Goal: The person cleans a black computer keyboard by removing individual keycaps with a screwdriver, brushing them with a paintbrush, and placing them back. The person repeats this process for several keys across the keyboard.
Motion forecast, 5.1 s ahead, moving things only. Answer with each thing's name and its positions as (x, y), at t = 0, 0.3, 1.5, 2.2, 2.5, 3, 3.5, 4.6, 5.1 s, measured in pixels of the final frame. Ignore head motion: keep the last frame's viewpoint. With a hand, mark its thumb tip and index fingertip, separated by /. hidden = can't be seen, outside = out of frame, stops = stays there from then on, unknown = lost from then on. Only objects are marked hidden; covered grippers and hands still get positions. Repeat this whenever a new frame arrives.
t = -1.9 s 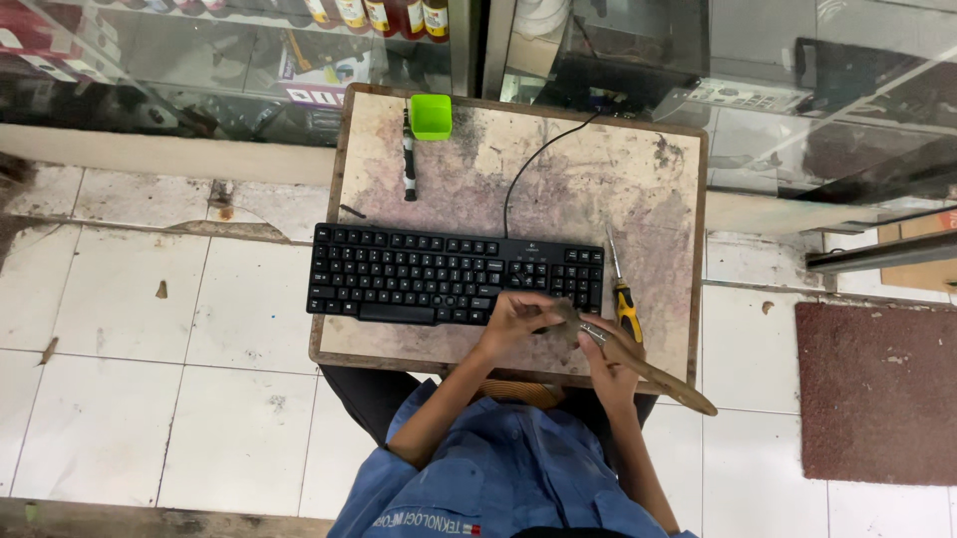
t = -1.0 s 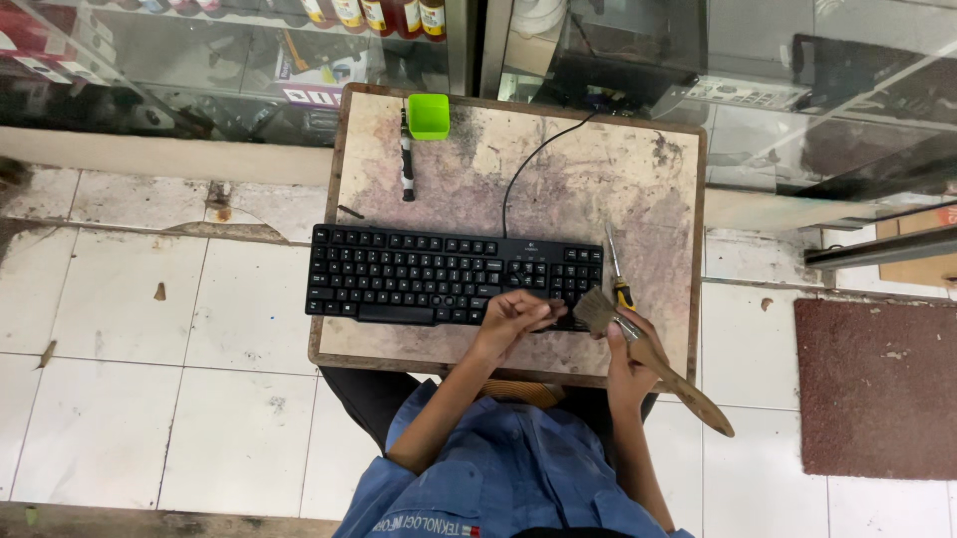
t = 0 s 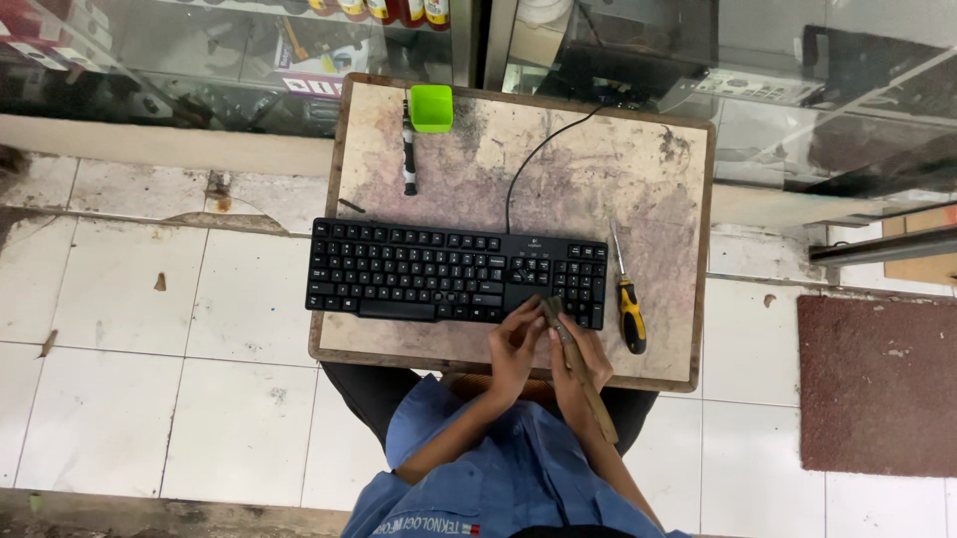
wooden-handled paintbrush: (579, 368) (583, 367) (599, 200) stops
small black keycap: (541, 312) (536, 317) (504, 305) (506, 292) (509, 299) (535, 320) (445, 282) (463, 287) (463, 287)
long black keycap: hidden hidden (556, 262) (539, 294) (543, 306) (551, 320) (588, 312) stops
left hand: (545, 320)/(546, 307) (543, 319)/(543, 308) (495, 308)/(505, 296) (494, 298)/(502, 288) (490, 307)/(504, 293) (520, 333)/(535, 317) (439, 280)/(444, 267) (466, 284)/(465, 278) (466, 283)/(467, 278)
right hand: (557, 329)/(559, 313) (546, 335)/(549, 319) (543, 258)/(545, 245) (524, 295)/(523, 275) (520, 300)/(518, 282) (551, 326)/(544, 308) (583, 313)/(583, 306) (590, 311)/(585, 312) (585, 306)/(582, 306)

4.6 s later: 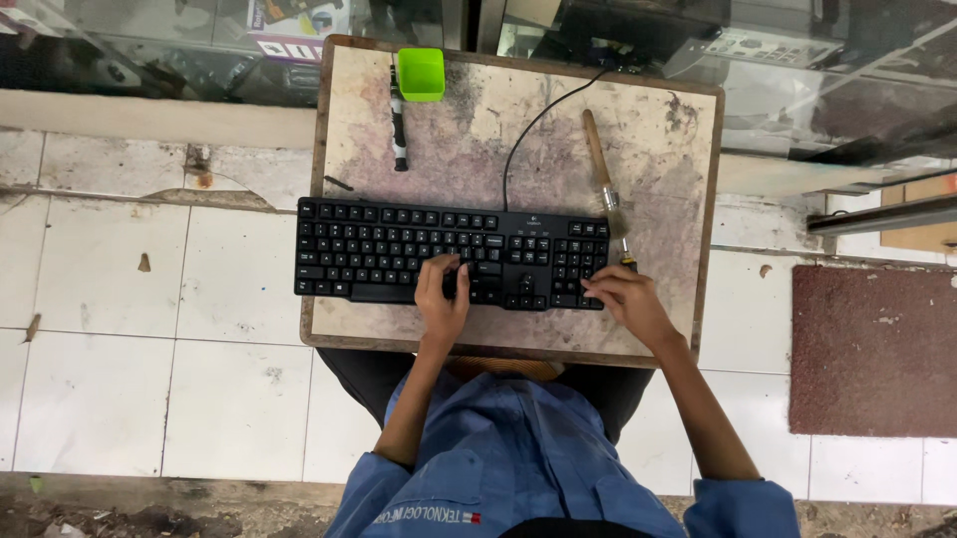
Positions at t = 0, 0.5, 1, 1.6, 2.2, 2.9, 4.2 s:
long black keycap: (589, 291) (587, 289) (587, 291) (583, 289) (529, 286) (561, 291) (562, 291)
right hand: (590, 289)/(585, 291) (585, 284)/(582, 284) (584, 298)/(596, 280) (582, 291)/(593, 266) (520, 287)/(519, 272) (557, 280)/(552, 281) (559, 285)/(554, 277)

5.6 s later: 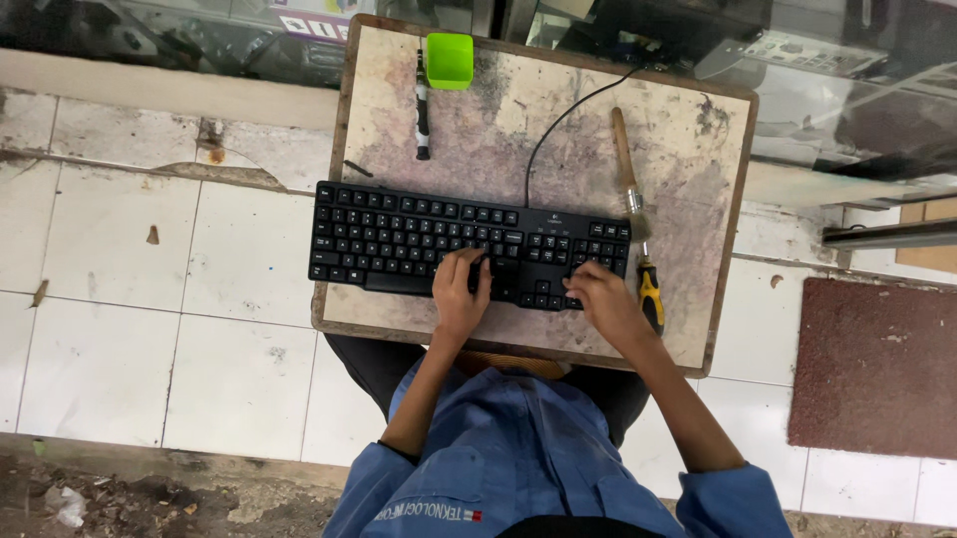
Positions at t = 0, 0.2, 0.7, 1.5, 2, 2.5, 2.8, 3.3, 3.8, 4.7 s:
small black keycap: (481, 260) (482, 261) (482, 259) (483, 258) (484, 259) (490, 259) (510, 263) (544, 270) (560, 325) (595, 291)
left hand: (486, 258)/(485, 252) (485, 258)/(484, 252) (486, 258)/(485, 252) (487, 257)/(485, 251) (488, 258)/(487, 252) (493, 259)/(491, 251) (520, 262)/(533, 250) (538, 264)/(544, 265) (562, 314)/(560, 333) (558, 311)/(562, 328)
right hand: (564, 289)/(569, 294) (567, 290)/(568, 292) (577, 289)/(569, 275) (576, 287)/(575, 290) (576, 287)/(587, 270) (573, 284)/(593, 275) (577, 287)/(598, 284) (564, 292)/(577, 275) (564, 330)/(563, 319) (587, 286)/(593, 290)

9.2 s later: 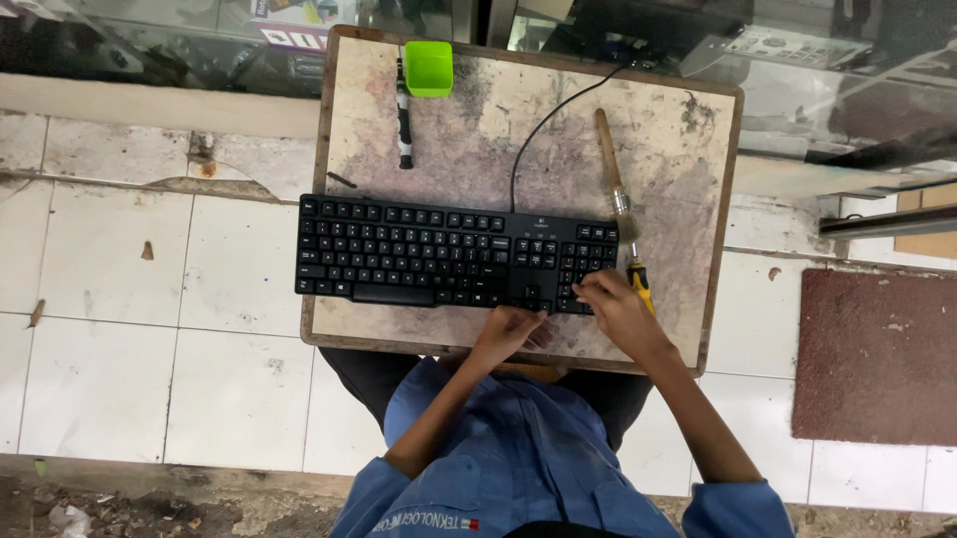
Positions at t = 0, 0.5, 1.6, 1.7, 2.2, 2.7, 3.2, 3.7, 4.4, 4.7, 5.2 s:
wooden-handled paintbrush: (613, 175) (613, 175) (613, 175) (613, 175) (613, 175) (613, 175) (613, 175) (634, 161) (591, 269) (589, 266) (609, 278)
small black keycap: (577, 290) (578, 290) (601, 309) (595, 321) (607, 343) (603, 347) (571, 314) (544, 243) (544, 246) (543, 237) (552, 233)
left hand: (548, 316)/(551, 334) (549, 316)/(550, 333) (559, 320)/(568, 318) (577, 319)/(584, 296) (603, 344)/(614, 313) (600, 352)/(610, 327) (562, 306)/(582, 303) (537, 244)/(550, 229) (549, 246)/(549, 228) (545, 234)/(546, 215) (544, 239)/(547, 221)
right hand: (581, 292)/(576, 295) (578, 297)/(578, 297) (602, 314)/(598, 306) (596, 325)/(598, 320) (601, 344)/(623, 351) (598, 351)/(664, 374) (655, 277)/(661, 271) (619, 194)/(635, 200) (555, 234)/(568, 252) (560, 228)/(568, 224) (579, 235)/(589, 226)

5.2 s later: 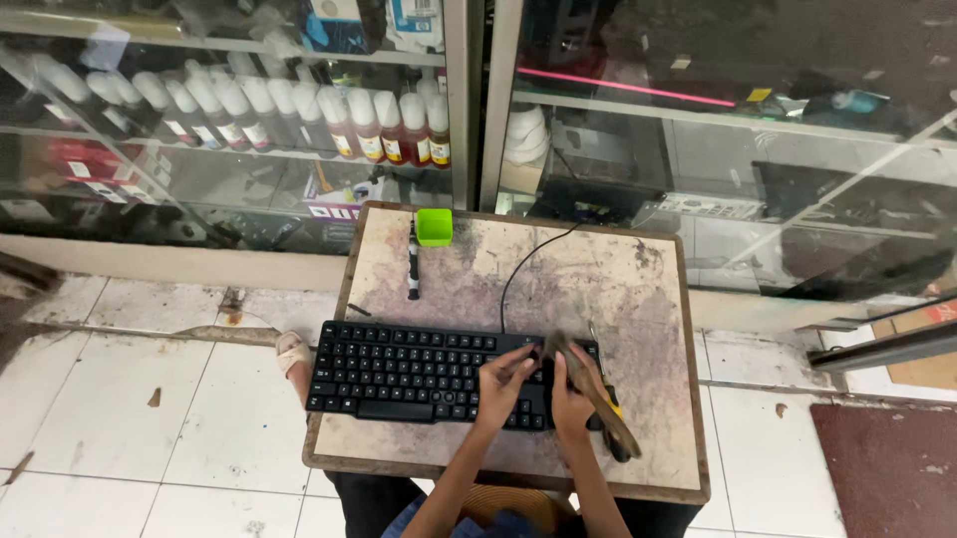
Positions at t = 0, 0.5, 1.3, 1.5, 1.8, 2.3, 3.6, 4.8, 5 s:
wooden-handled paintbrush: (591, 390) (587, 393) (581, 374) (585, 388) (586, 395) (588, 408) (564, 421) (556, 412) (548, 411)
small black keycap: (538, 354) (533, 363) (535, 359) (533, 362) (530, 362) (530, 362) (532, 359) (525, 362) (521, 362)
right hand: (560, 352)/(568, 344) (550, 364)/(545, 360) (552, 352)/(549, 349) (545, 363)/(543, 357) (541, 363)/(539, 358) (545, 366)/(541, 361) (534, 371)/(532, 360) (533, 372)/(532, 361) (525, 380)/(523, 367)

